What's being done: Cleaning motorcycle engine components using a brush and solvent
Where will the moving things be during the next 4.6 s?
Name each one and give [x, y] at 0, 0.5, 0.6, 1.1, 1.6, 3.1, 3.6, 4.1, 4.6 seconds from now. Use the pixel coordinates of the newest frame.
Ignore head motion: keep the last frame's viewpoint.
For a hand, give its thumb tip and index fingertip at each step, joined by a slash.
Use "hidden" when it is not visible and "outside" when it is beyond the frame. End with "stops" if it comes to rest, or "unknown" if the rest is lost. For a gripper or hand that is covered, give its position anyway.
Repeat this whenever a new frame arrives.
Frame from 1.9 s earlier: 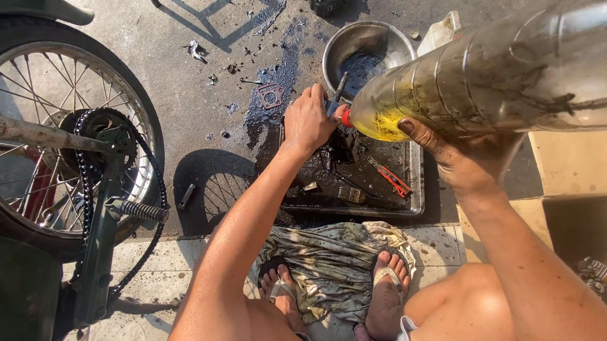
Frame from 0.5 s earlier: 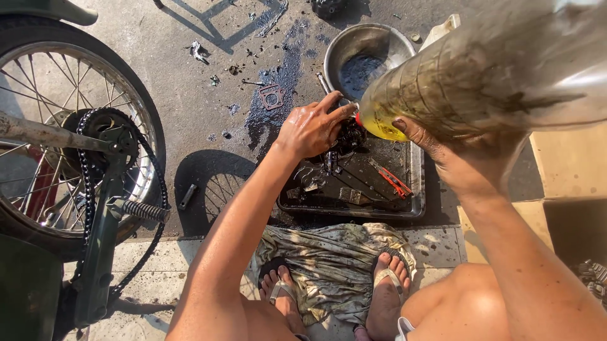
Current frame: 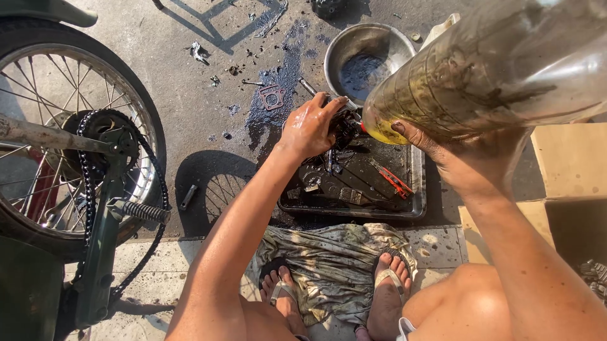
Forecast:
clear plastic bottle with red cap: [488, 76] [492, 76] [492, 76] [493, 76] [491, 77] [473, 133] [480, 189] [488, 209] [488, 214]
metal engine crankcase with shafts: [339, 128] [339, 126] [339, 126] [339, 125] [337, 124] [332, 131] [344, 137] [352, 141] [357, 142]
left hand: [324, 134]/[343, 96] [341, 142]/[342, 98] [338, 139]/[343, 96] [340, 140]/[336, 95] [338, 135]/[334, 95] [341, 141]/[352, 98] [370, 141]/[353, 94] [368, 124]/[353, 100] [375, 122]/[354, 99]
right hand: [412, 128]/[501, 78] [418, 125]/[506, 79] [419, 125]/[511, 80] [414, 127]/[508, 80] [411, 130]/[497, 85] [406, 170]/[464, 128] [413, 203]/[443, 183] [414, 217]/[439, 203] [422, 215]/[445, 206]

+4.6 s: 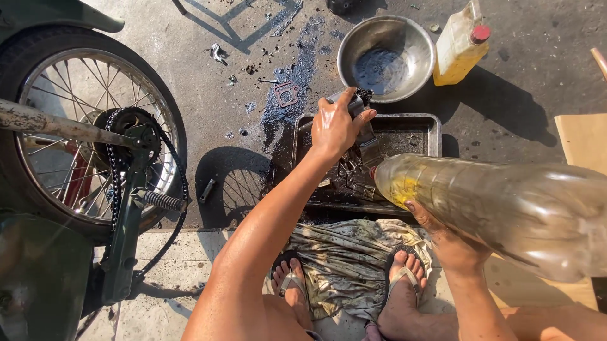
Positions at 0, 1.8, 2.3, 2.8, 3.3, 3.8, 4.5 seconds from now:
clear plastic bottle with red cap: [488, 204] hidden hidden hidden [589, 172] [582, 176] [565, 184]
metal engine crankcase with shafts: [357, 133] hidden hidden hidden [403, 118] [398, 135] [407, 138]

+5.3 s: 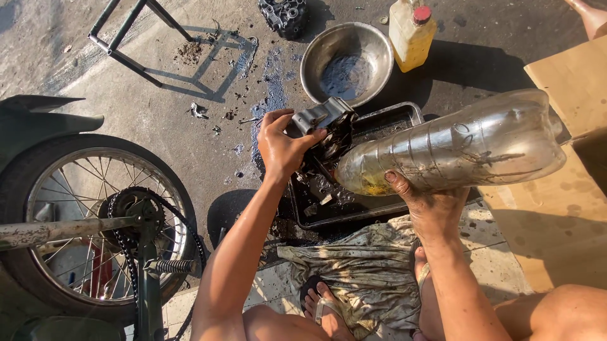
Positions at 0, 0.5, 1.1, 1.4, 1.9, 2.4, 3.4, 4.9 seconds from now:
clear plastic bottle with red cap: [451, 150] [439, 157] [439, 163] [446, 163] [450, 162] [478, 165] [481, 158] [472, 165]
metal engine crankcase with shafts: [322, 133] [308, 128] [320, 119] [323, 121] [319, 133] [324, 141] [326, 149] [334, 149]
left hand: [324, 134]/[301, 120] [301, 120]/[276, 116] [326, 122]/[300, 106] [329, 128]/[303, 111] [316, 130]/[292, 116] [318, 135]/[301, 124] [323, 143]/[302, 126] [331, 153]/[310, 125]
right hand: [385, 176]/[428, 153] [375, 178]/[407, 170] [388, 176]/[435, 162] [392, 175]/[407, 210] [387, 178]/[415, 186] [412, 172]/[434, 204] [403, 173]/[438, 161] [447, 181]/[518, 159]

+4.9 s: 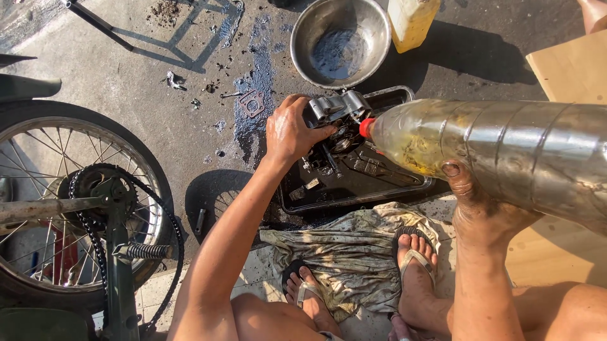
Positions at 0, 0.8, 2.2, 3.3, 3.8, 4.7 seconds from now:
clear plastic bottle with red cap: [493, 150] [498, 143] [485, 149] [476, 168] [470, 162] [478, 166]
metal engine crankcase with shafts: [334, 128] [342, 130] [331, 138] [326, 126] [337, 131] [315, 116]
left hand: [332, 132]/[310, 101] [337, 137]/[319, 105] [323, 135]/[337, 99] [316, 122]/[316, 95] [335, 135]/[332, 104] [303, 119]/[309, 88]
right hand: [463, 167]/[549, 145] [428, 160]/[490, 130] [485, 178]/[579, 145] [385, 188]/[440, 175] [385, 195]/[410, 157] [413, 169]/[497, 171]

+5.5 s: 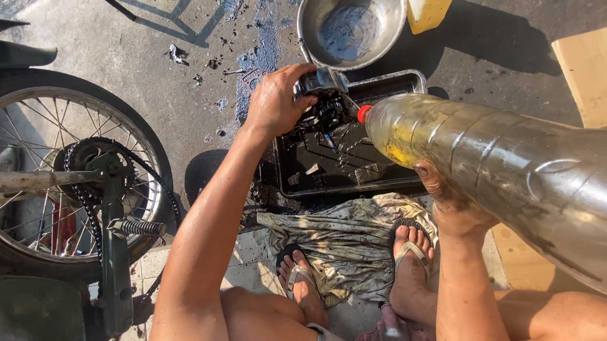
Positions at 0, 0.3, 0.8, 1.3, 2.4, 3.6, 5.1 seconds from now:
clear plastic bottle with red cap: [493, 166] [479, 178] [461, 146] [450, 139] [411, 158] [396, 146] [389, 152]
metal engine crankcase with shafts: [322, 99] [309, 101] [303, 102] [305, 101] [300, 105] [282, 104] [282, 98]
left hand: [310, 102]/[313, 67] [296, 103]/[297, 72] [285, 107]/[281, 72] [291, 106]/[286, 71] [290, 107]/[287, 72] [275, 102]/[262, 69] [273, 90]/[255, 60]
right hand: [420, 165]/[502, 162] [391, 175]/[455, 162] [384, 152]/[431, 127] [384, 145]/[412, 138] [345, 168]/[336, 172] [348, 157]/[396, 124] [375, 164]/[426, 139]

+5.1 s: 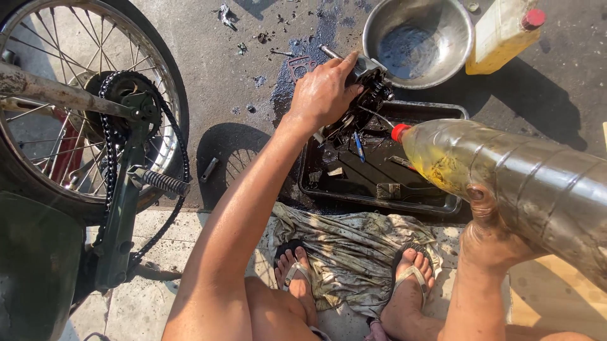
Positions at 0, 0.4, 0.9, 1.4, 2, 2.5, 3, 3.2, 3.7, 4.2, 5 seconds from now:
clear plastic bottle with red cap: [512, 185] [510, 158] [535, 160] [549, 179] [550, 167] [558, 163] [550, 171] [551, 171] [521, 167] [526, 188] [527, 177]
metal engine crankcase with shafts: [362, 97] [360, 96] [365, 97] [362, 103] [361, 116] [361, 113] [364, 112] [367, 109] [362, 104] [363, 97] [371, 95]
left hand: [358, 86]/[350, 51] [358, 90]/[352, 50] [338, 96]/[361, 51] [346, 98]/[363, 51] [365, 121]/[376, 65] [355, 93]/[370, 60] [376, 110]/[374, 57] [363, 103]/[374, 58] [365, 103]/[344, 77] [377, 86]/[353, 81] [400, 90]/[365, 84]
right hand: [482, 191]/[574, 184] [497, 173]/[603, 171] [506, 169]/outside [480, 170]/[572, 167] [501, 171]/outside [478, 165]/outside [461, 169]/[603, 161] [482, 172]/outside [441, 166]/[580, 168] [418, 193]/[483, 157] [432, 192]/[477, 162]

